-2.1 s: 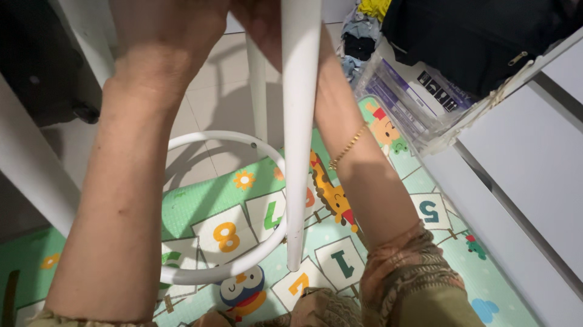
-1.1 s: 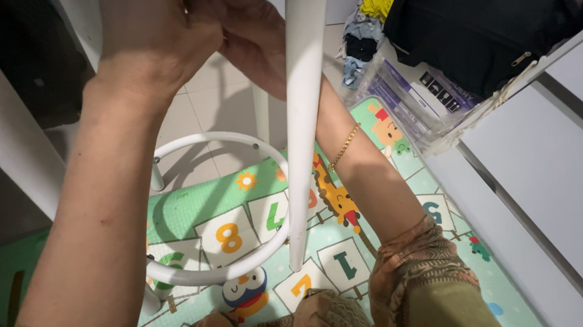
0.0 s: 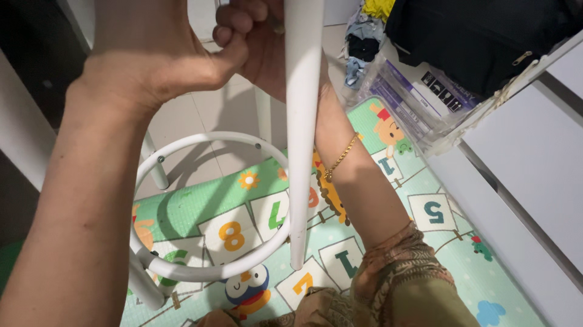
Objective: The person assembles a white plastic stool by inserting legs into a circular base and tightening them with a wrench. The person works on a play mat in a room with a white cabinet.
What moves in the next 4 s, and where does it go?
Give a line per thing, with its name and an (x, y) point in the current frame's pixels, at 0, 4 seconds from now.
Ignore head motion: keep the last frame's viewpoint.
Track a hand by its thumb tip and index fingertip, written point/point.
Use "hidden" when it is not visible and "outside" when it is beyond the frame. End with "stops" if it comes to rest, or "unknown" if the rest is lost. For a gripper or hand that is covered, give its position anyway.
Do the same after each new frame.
right hand: outside/(266, 28) (250, 9)/(223, 4)

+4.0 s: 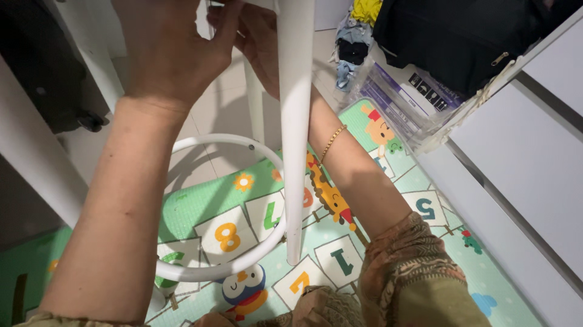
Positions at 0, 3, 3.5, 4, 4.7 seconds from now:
white stool with ring footrest: (294, 118) (294, 118) (294, 118) (294, 118) (284, 129)
right hand: (249, 7)/(222, 2) (226, 225)/(224, 225) (230, 225)/(228, 224) (243, 101)/(240, 101) (241, 63)/(241, 46)

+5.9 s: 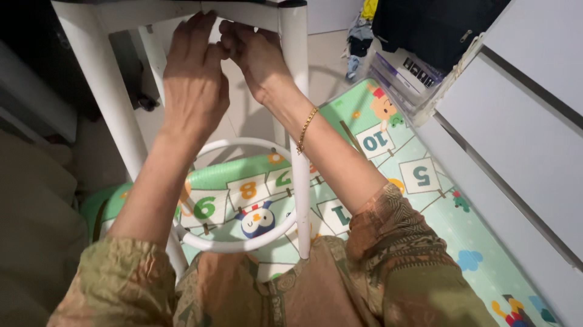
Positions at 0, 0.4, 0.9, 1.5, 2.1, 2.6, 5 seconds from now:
white stool with ring footrest: (300, 132) (298, 140) (291, 114) stops
small flat metal wrench: hidden hidden hidden (256, 54) (282, 46) (261, 44) hidden
left hand: (212, 74)/(219, 53) (223, 32)/(234, 6) (221, 30)/(230, 7) (224, 32)/(233, 8) (225, 28)/(232, 11) (232, 33)/(230, 13) unknown
right hand: (240, 27)/(231, 21) (237, 20)/outside (237, 74)/(232, 73) (256, 56)/(254, 49) (279, 45)/(275, 34) (270, 53)/(261, 43) (284, 22)/(279, 7)

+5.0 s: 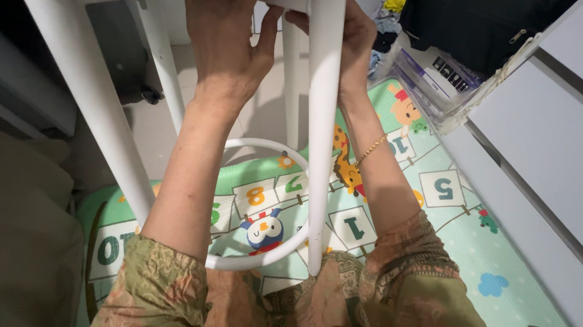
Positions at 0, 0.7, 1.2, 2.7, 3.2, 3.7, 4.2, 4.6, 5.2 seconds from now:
right hand: (312, 20)/(308, 3) (270, 24)/(248, 14) (296, 37)/(282, 32) (325, 17)/(322, 4) (318, 20)/outside (316, 15)/(311, 5) (316, 12)/outside (308, 18)/(303, 12) (322, 10)/(322, 15)

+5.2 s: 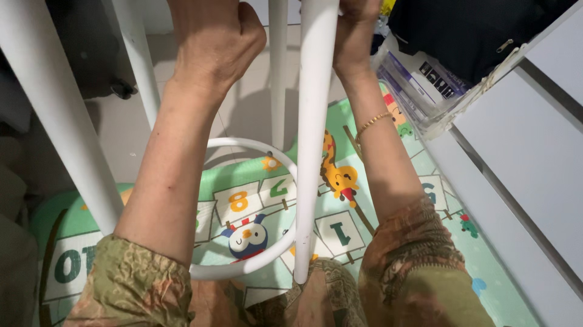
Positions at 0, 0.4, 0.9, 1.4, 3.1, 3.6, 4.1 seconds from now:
left hand: (230, 19)/(233, 18) (225, 13)/(239, 4) (231, 17)/outside (238, 13)/outside outside outside outside
right hand: (315, 1)/(314, 6) outside (227, 26)/(218, 6) (305, 23)/(310, 6) (318, 11)/outside (343, 8)/outside (329, 5)/outside

